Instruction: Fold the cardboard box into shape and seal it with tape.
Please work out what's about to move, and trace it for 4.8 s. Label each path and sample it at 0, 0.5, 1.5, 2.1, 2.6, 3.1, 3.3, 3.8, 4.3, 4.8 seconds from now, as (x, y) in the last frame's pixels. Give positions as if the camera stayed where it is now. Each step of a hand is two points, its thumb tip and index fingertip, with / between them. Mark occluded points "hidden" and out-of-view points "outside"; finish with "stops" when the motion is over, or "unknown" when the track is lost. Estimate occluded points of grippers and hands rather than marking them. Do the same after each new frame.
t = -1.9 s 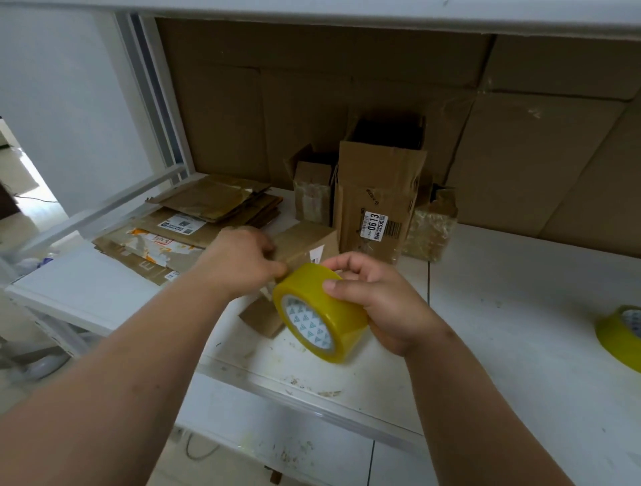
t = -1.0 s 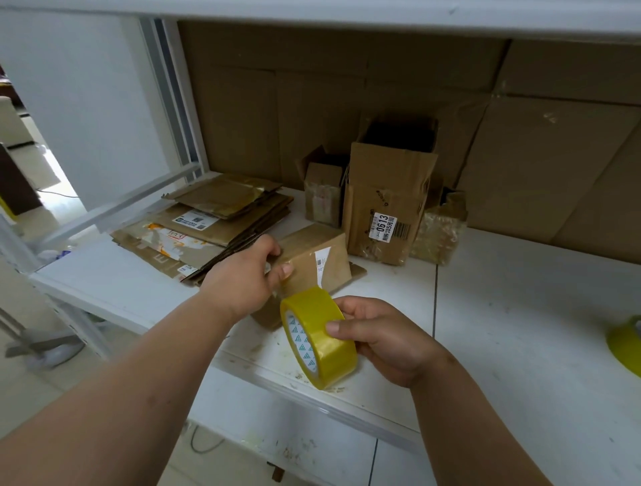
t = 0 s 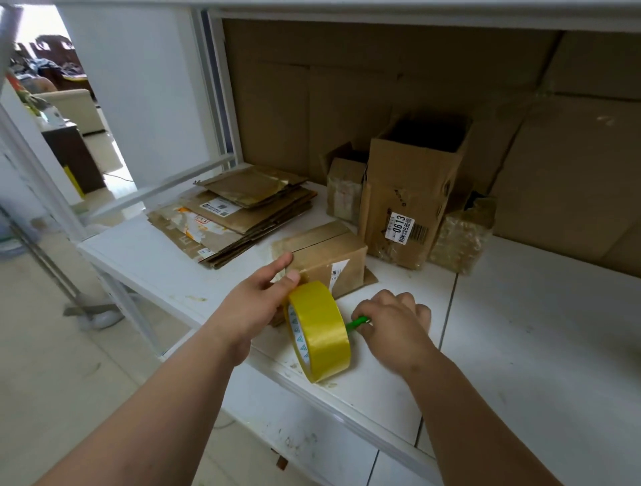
green utility knife: (363, 321) (329, 261) (338, 252) (328, 265) (317, 270) (306, 274) (304, 275) (337, 278) (340, 300) hidden
left hand: (300, 270)/(295, 252) (306, 282)/(297, 252) (301, 282)/(287, 261) (304, 284)/(290, 257) (307, 289)/(286, 264) (308, 287)/(287, 265) (306, 287)/(289, 265) (304, 285)/(290, 262) (306, 284)/(293, 260) (294, 272)/(286, 256)
right hand: (359, 319)/(351, 314) (321, 267)/(314, 262) (335, 256)/(324, 246) (330, 265)/(316, 262) (318, 265)/(305, 267) (309, 265)/(297, 266) (308, 264)/(295, 266) (345, 273)/(333, 276) (340, 281)/(331, 282) (297, 289)/(297, 291)

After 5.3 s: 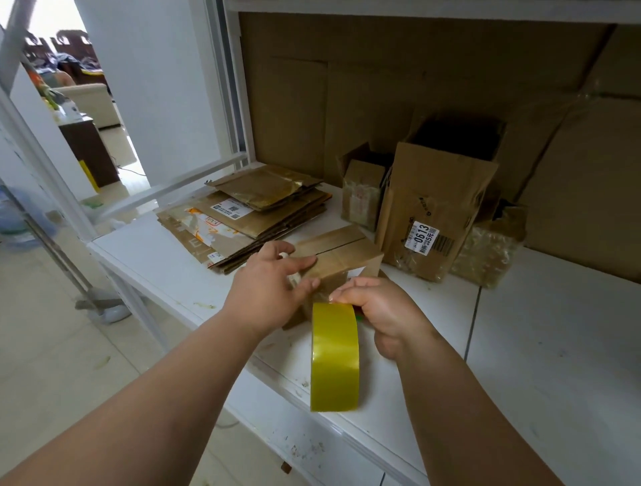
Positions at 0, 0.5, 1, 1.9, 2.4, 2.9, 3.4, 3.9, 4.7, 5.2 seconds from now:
yellow packing tape roll: (335, 356) (334, 341) (353, 340) (340, 338) (339, 338) (353, 350) (370, 352) (437, 359) (517, 361) (540, 365)
small narrow cardboard box: (334, 265) (322, 264) (311, 269) (310, 271) (312, 268) (318, 263) stops
left hand: (317, 279)/(314, 256) (324, 291)/(310, 257) (305, 284)/(312, 257) (287, 270)/(296, 263) (290, 269)/(293, 260) (342, 292)/(338, 276) (378, 299)/(379, 301) (429, 300)/(430, 312) (522, 305)/(541, 305) (544, 319)/(566, 328)
right hand: (328, 299)/(330, 303) (353, 293)/(353, 294) (342, 285)/(349, 286) (338, 278)/(328, 284) (333, 275)/(326, 281) (351, 283)/(345, 289) (383, 294)/(374, 299) (467, 305)/(493, 278) (508, 348)/(562, 304) (525, 353)/(570, 312)

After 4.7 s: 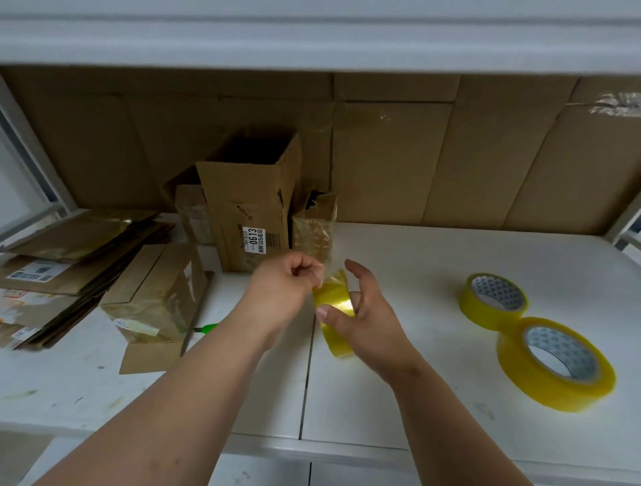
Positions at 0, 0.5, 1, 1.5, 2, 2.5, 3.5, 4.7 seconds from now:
yellow packing tape roll: (335, 313) (354, 309) (421, 318) (439, 326) stops
small narrow cardboard box: (158, 299) (158, 299) (158, 299) (158, 299) (158, 299) (155, 302) (264, 286) (359, 244)
left hand: (319, 269)/(325, 265) (340, 273)/(349, 275) (383, 319)/(386, 310) (280, 269)/(282, 256) (92, 311)/(106, 281) (120, 309)/(117, 286) (236, 296)/(218, 261) (346, 261)/(354, 248)
right hand: (318, 305)/(341, 259) (335, 304)/(356, 263) (404, 341)/(404, 301) (326, 296)/(324, 287) (160, 305)/(167, 264) (156, 307)/(164, 274) (293, 316)/(302, 303) (359, 266)/(375, 252)

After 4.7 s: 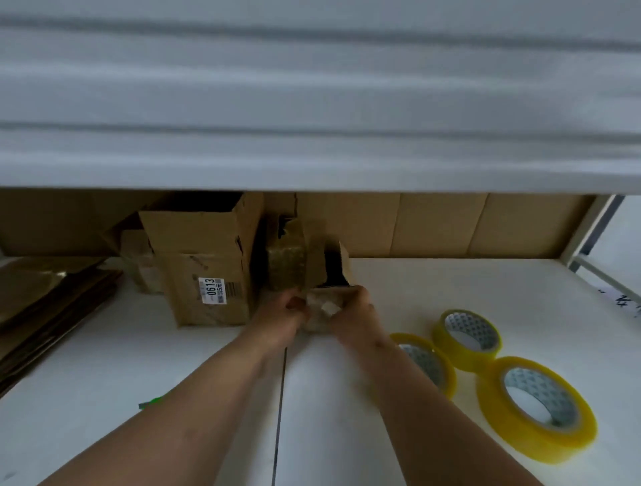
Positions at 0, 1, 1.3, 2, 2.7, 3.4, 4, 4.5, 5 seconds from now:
small narrow cardboard box: (327, 286) (320, 263) stops
cardboard box with white and blue shipping label: (38, 282) (38, 282) (38, 282) (38, 282) (19, 283) (121, 311) (232, 409) (278, 422) (293, 424)
left hand: (314, 308)/(321, 295) (295, 303)/(285, 275) (205, 324)/(203, 295) outside outside outside (86, 453)/(83, 406) (144, 473)/(180, 376) (256, 460)/(249, 389)
right hand: (328, 311)/(345, 293) (330, 301)/(346, 280) (248, 328)/(257, 298) (0, 358)/(32, 318) outside/(32, 325) (146, 344)/(201, 298) (267, 437)/(302, 377) (331, 465)/(357, 389) (338, 431)/(334, 410)

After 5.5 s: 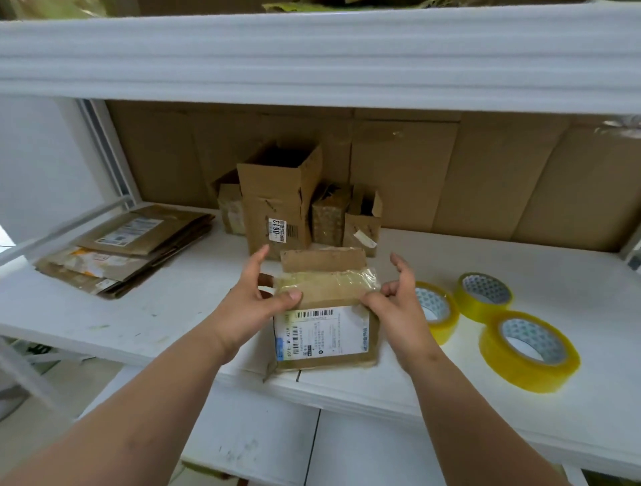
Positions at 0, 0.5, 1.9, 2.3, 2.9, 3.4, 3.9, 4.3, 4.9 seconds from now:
yellow packing tape roll: (429, 312) (429, 312) (411, 305) (345, 261) (332, 284) (310, 291) (337, 288) (368, 289) (383, 301)
cardboard box with white and blue shipping label: (324, 313) (321, 321) (325, 338) (320, 339) (310, 350) (317, 338) stops
left hand: (306, 292)/(277, 246) (302, 321)/(291, 261) (299, 305)/(307, 300) (294, 296)/(301, 298) (292, 297)/(289, 299) (265, 278)/(267, 291) (269, 277)/(274, 288) (260, 282)/(263, 295) (261, 273)/(269, 281)
right hand: (360, 293)/(385, 252) (360, 317)/(356, 261) (403, 313)/(411, 297) (335, 286)/(338, 267) (313, 311)/(312, 291) (304, 312)/(313, 293) (336, 303)/(351, 300) (343, 297)/(371, 291) (378, 305)/(375, 279)

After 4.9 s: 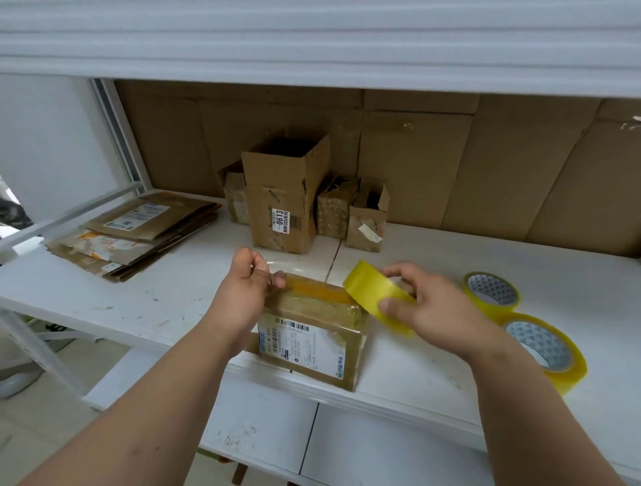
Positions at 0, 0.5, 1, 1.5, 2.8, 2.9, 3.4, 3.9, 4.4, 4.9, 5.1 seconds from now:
yellow packing tape roll: (382, 297) (362, 296) (371, 300) (367, 301) (370, 301) (376, 298) (402, 299) (448, 329) (426, 358) (419, 359) (409, 356)
cardboard box with white and blue shipping label: (311, 331) (311, 331) (311, 331) (311, 331) (317, 329) (318, 332) (325, 336) (330, 334) (331, 332) (332, 331) (336, 318)
left hand: (258, 263)/(265, 271) (242, 269)/(248, 268) (254, 271)/(258, 276) (261, 259)/(263, 266) (329, 344)/(301, 247) (328, 349)/(299, 250) (329, 351)/(300, 251) (329, 350)/(302, 254) (331, 349)/(336, 287) (346, 338)/(333, 277) (337, 313)/(344, 274)
right hand: (375, 300)/(372, 274) (350, 307)/(341, 269) (360, 316)/(350, 282) (355, 323)/(346, 292) (365, 316)/(390, 313) (369, 307)/(391, 306) (382, 284)/(413, 296) (408, 272)/(430, 295) (394, 309)/(408, 330) (391, 305)/(405, 330) (409, 318)/(415, 327)

